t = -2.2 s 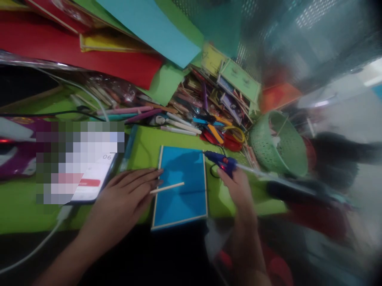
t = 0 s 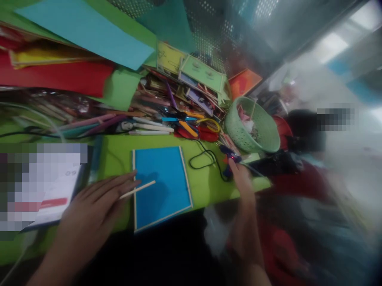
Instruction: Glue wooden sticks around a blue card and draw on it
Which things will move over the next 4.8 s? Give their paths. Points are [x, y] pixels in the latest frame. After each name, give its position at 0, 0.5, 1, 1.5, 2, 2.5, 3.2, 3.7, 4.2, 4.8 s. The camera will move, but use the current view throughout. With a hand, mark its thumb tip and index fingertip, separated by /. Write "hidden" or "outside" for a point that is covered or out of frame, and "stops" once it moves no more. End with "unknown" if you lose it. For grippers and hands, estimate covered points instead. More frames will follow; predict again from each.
wooden stick: [138, 189] [168, 167] [158, 160] [151, 151] [152, 151] [154, 150] [160, 149] stops
left hand: [123, 196]/[141, 183] [149, 171]/[155, 159] [145, 164]/[148, 147] [134, 171]/[139, 160] [137, 172]/[140, 157] [139, 172]/[144, 156] [142, 172]/[143, 154] [144, 172]/[144, 152] [144, 173]/[144, 152] [137, 169]/[137, 150]
right hand: [230, 160]/[228, 170] [190, 169]/[179, 162] [168, 158]/[168, 160] [166, 149]/[165, 151] [167, 150]/[164, 152] [165, 149]/[163, 151] [187, 147]/[181, 146] [182, 153]/[174, 147] [182, 152]/[173, 147] [180, 154]/[175, 144]

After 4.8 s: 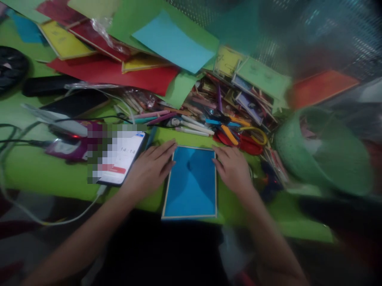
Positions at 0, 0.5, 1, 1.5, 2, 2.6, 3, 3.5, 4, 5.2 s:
wooden stick: [195, 148] [193, 148] [191, 147] [195, 148] [194, 149] [192, 148] [192, 148] [192, 148] [193, 148] [187, 148]
right hand: [214, 158]/[212, 147] [204, 161]/[200, 149] [202, 162]/[200, 149] [215, 158]/[212, 148] [212, 162]/[210, 150] [204, 164]/[203, 150] [207, 162]/[206, 147] [207, 163]/[205, 149] [212, 160]/[210, 147] [201, 166]/[200, 149]

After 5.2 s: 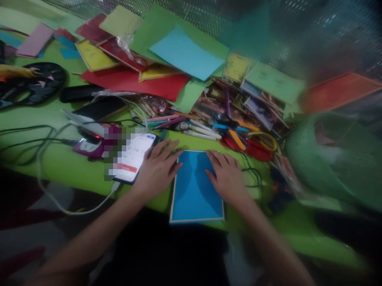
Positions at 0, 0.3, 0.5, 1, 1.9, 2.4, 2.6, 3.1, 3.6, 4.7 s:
blue card with stick border: [196, 186] [196, 186] [196, 186] [199, 187] [201, 187] [202, 188] [197, 189] [189, 195] [191, 196] [203, 175]
wooden stick: [195, 151] [199, 151] [199, 151] [196, 151] [191, 154] [190, 156] [182, 157] [158, 190] hidden [173, 174]
left hand: [180, 161]/[184, 151] [177, 160]/[181, 149] [178, 161]/[182, 150] [179, 161]/[181, 149] [177, 161]/[179, 153] [176, 161]/[177, 159] [174, 163]/[174, 163] [169, 171]/[173, 164] [176, 171]/[185, 157] [184, 155]/[188, 142]
right hand: [207, 169]/[207, 152] [227, 160]/[225, 145] [228, 162]/[224, 157] [219, 171]/[220, 166] [243, 181]/[246, 185] [237, 203]/[237, 201] [237, 195]/[233, 193] [231, 174]/[228, 167] [232, 186]/[231, 170] [225, 187]/[229, 165]

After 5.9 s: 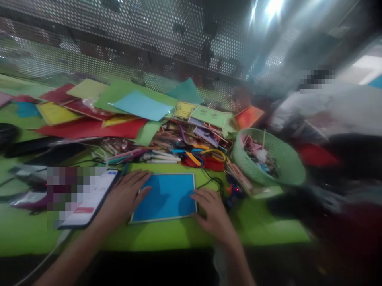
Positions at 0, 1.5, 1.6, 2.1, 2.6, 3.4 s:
left hand: [148, 187]/[150, 173] [142, 188]/[148, 176] [143, 190]/[150, 179] [147, 196]/[154, 186] [149, 199]/[153, 190] [149, 198]/[152, 186]
right hand: [192, 212]/[189, 196] [196, 205]/[193, 192] [197, 205]/[194, 192] [191, 192]/[187, 181] [143, 161]/[138, 158] [140, 154]/[140, 154]

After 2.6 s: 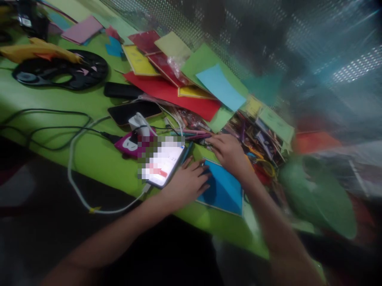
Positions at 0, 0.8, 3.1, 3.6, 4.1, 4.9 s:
blue hot glue gun: hidden hidden [292, 213] [305, 221] hidden hidden
pink pen: [198, 136] [196, 134] hidden hidden [208, 176] [213, 180]
black power cord: [261, 193] [261, 193] [261, 193] [261, 193] [254, 189] [264, 184]
right hand: [212, 147]/[205, 141] [206, 137]/[203, 136] [272, 214]/[266, 209] [286, 216]/[282, 210] [262, 180]/[258, 174] [267, 193]/[266, 185]

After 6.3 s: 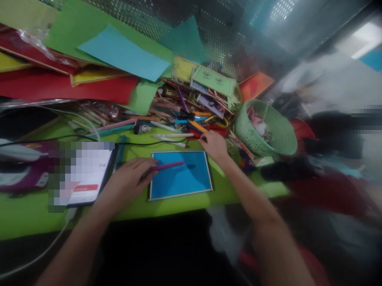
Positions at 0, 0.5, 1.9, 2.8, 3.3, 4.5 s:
black power cord: [201, 139] [210, 145] [210, 142] [209, 143] [204, 139] [165, 143]
right hand: [201, 139]/[201, 140] [214, 144]/[215, 146] [211, 140]/[208, 140] [210, 145]/[209, 146] [206, 146]/[205, 147] [177, 139]/[175, 138]

